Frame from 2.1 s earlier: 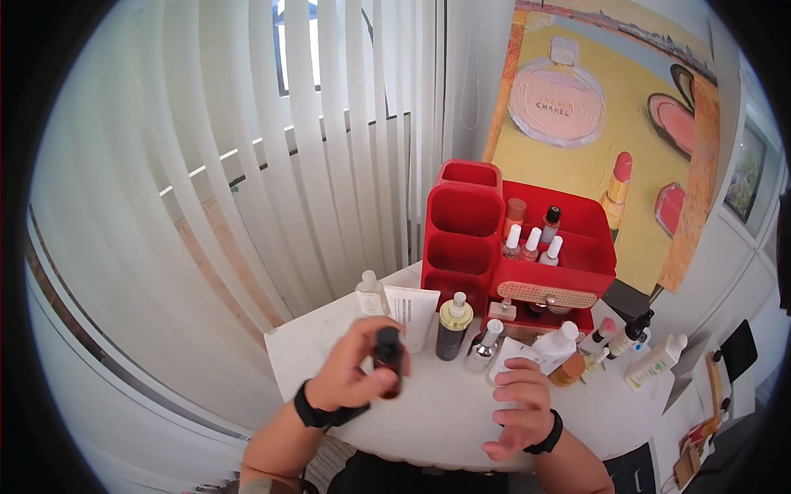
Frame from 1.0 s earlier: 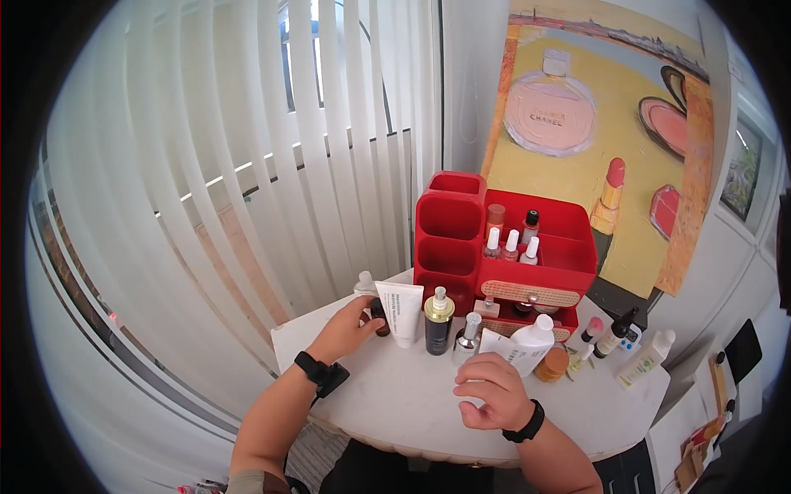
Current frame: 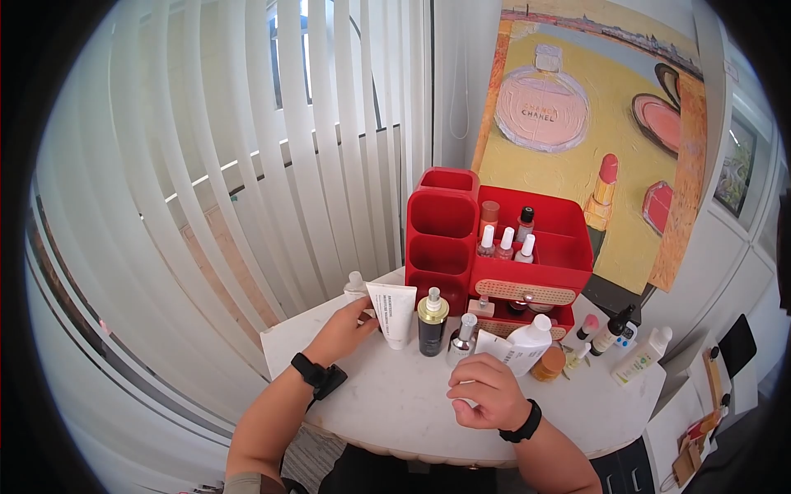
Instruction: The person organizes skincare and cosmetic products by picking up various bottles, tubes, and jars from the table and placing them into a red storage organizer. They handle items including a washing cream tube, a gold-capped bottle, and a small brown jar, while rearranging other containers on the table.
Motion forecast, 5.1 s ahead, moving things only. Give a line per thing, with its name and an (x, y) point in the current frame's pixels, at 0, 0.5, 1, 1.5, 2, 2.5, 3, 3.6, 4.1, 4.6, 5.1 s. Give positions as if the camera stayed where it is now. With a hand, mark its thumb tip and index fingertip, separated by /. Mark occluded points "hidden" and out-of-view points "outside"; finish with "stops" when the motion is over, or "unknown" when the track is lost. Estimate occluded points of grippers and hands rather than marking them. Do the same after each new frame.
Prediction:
clear flat bottle with white label: (355, 289) (355, 289) (355, 289) (346, 294) (369, 366) (448, 370) (430, 357) stops
left hand: (378, 322)/(379, 301) (365, 330)/(370, 309) (354, 301)/(344, 272) (353, 303)/(343, 288) (375, 385)/(378, 351) (442, 403)/(454, 370) (441, 389)/(444, 358) (442, 387)/(434, 348) (438, 388)/(437, 344) (436, 390)/(448, 358) (439, 390)/(449, 360)
right hand: (456, 400)/(455, 395) (454, 399)/(456, 398) (453, 405)/(456, 400) (454, 403)/(460, 401) (451, 403)/(457, 398) (448, 398)/(459, 354) (432, 395)/(446, 359) (430, 392)/(447, 372) (428, 397)/(452, 384) stops

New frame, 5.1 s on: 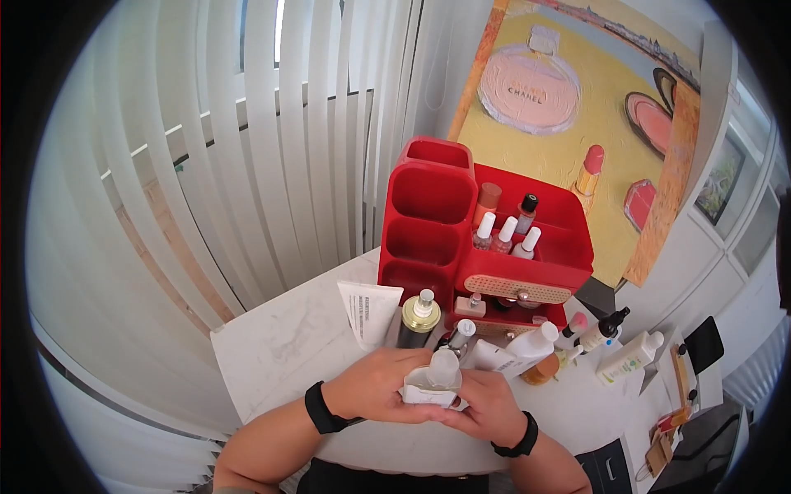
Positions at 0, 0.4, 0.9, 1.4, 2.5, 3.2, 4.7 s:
clear flat bottle with white label: (434, 380) (434, 383) (446, 395) (449, 395) (450, 396) (451, 394) (428, 412)
left hand: (436, 415)/(446, 379) (438, 417)/(444, 380) (444, 421)/(452, 381) (444, 420)/(447, 383) (448, 419)/(448, 383) (446, 417)/(446, 383) (438, 432)/(435, 401)
right hand: (426, 415)/(448, 398) (432, 421)/(467, 410) (455, 401)/(470, 368) (457, 401)/(468, 367) (452, 406)/(484, 385) (456, 401)/(472, 381) (454, 424)/(466, 401)

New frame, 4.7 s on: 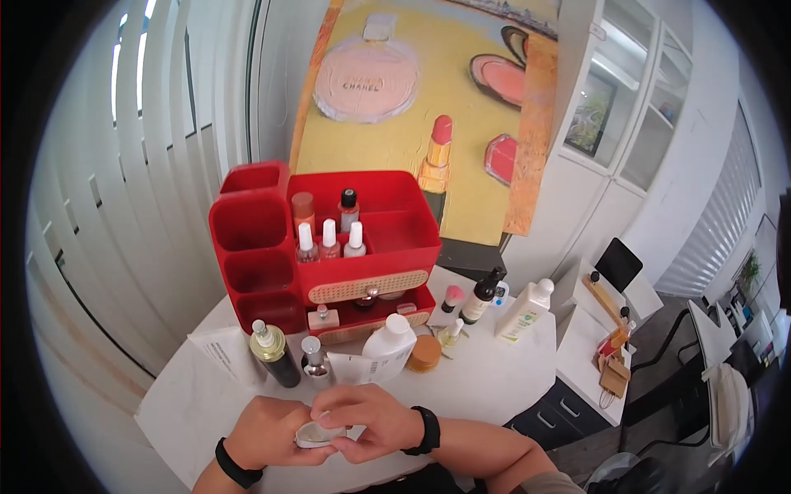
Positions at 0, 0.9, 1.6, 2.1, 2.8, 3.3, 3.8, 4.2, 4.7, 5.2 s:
clear flat bottle with white label: (319, 432) (145, 386) (191, 335) stops
small yellow glass bottle with white cap: (450, 336) (450, 336) (450, 336) (450, 336) (450, 336) (450, 336) (450, 336) (450, 336) (447, 339) (394, 405)
left hand: (334, 449)/(314, 421) (173, 394)/(161, 370) (202, 337)/(201, 322) (205, 335)/(201, 318) (210, 347)/(211, 329) (195, 349)/(193, 315) (111, 339)/(112, 327) (307, 454)/(306, 448) (414, 465)/(400, 461) (386, 451)/(390, 432)
right hand: (334, 440)/(317, 419) (483, 433)/(483, 432) (474, 413)/(473, 416) (472, 415)/(474, 420) (469, 418)/(469, 420) (462, 399)/(470, 371) (418, 381)/(421, 335) (459, 352)/(472, 314) (456, 339)/(459, 324) (402, 407)/(395, 374)

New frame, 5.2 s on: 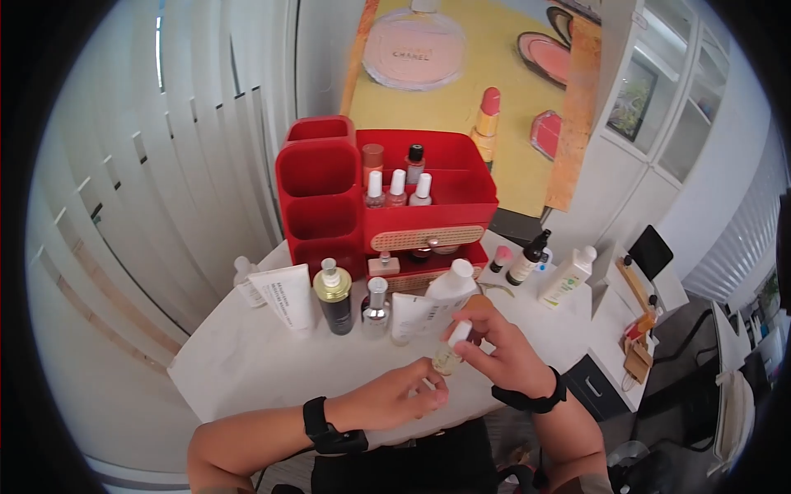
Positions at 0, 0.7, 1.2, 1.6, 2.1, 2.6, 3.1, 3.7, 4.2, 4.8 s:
small yellow glass bottle with white cap: (451, 350) (386, 379) (393, 371) (395, 374) (397, 378) stops
left hand: (438, 397)/(441, 380) (404, 401)/(391, 374) (402, 400)/(396, 363) (403, 402)/(396, 366) (390, 383)/(395, 381) (389, 391)/(394, 382) (397, 399)/(391, 386) (392, 409)/(398, 376) (392, 409)/(398, 376) (387, 404)/(403, 368)
right hand: (461, 350)/(459, 316) (396, 370)/(382, 347) (394, 361)/(379, 341) (394, 354)/(375, 343) (397, 353)/(377, 346) (393, 355)/(374, 346) (390, 362)/(373, 350) (393, 358)/(373, 347) stops

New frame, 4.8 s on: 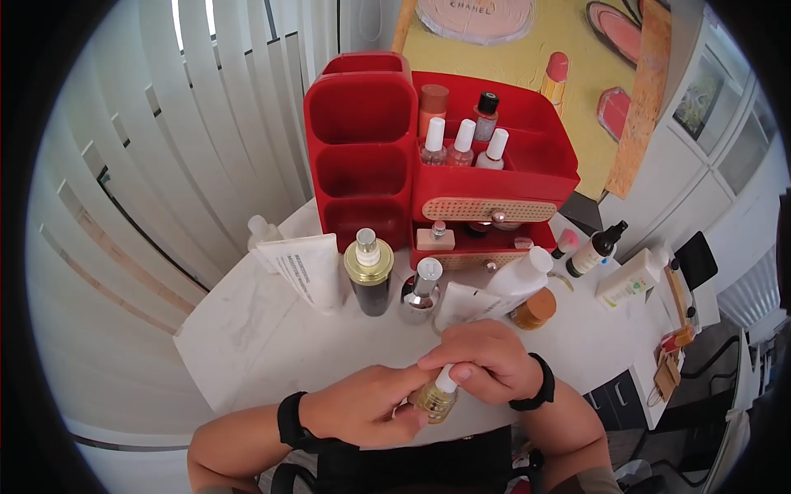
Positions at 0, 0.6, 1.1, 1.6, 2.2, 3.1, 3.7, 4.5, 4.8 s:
small yellow glass bottle with white cap: (438, 394) (439, 400) (600, 309) (570, 289) (566, 282) stops
small round jar with brown lid: (534, 309) (534, 309) (534, 309) (534, 309) (534, 309) (535, 311) (541, 324) (436, 379) (436, 387)
left hand: (420, 420)/(446, 378) (417, 415)/(454, 374) (434, 387)/(441, 387) (435, 390)/(422, 404) (428, 393)/(434, 390) (429, 396)/(431, 391) (431, 394)/(431, 391) (429, 416)/(442, 340) (433, 432)/(444, 337)
right hand: (445, 373)/(422, 359) (454, 386)/(445, 378) (611, 303)/(612, 297) (580, 277)/(581, 273) (577, 275)/(579, 267) (534, 324)/(554, 285) (532, 345)/(552, 304) (445, 419)/(428, 355) (444, 427)/(433, 364)

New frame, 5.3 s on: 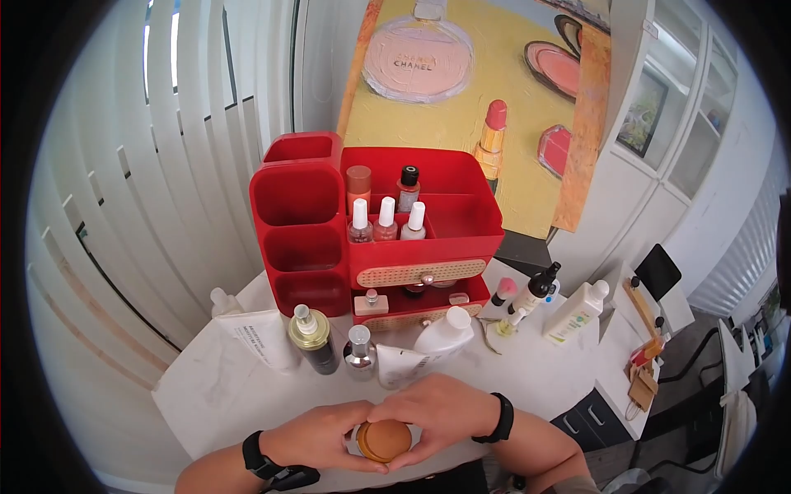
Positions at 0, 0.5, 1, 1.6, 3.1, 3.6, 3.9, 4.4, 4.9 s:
small round jar with brown lid: (384, 440) (384, 440) (385, 444) (491, 353) (475, 347) stops
left hand: (384, 471)/(386, 418) (384, 469)/(382, 426) (384, 476)/(395, 427) (383, 451)/(381, 438) (378, 443)/(376, 433) unknown
right hand: (391, 465)/(375, 418) (387, 462)/(375, 422) (391, 474)/(384, 430) (481, 372)/(499, 340) (491, 353)/(484, 334) (496, 358)/(481, 341) (492, 357)/(483, 343) (488, 361)/(482, 344) (488, 364)/(479, 345)

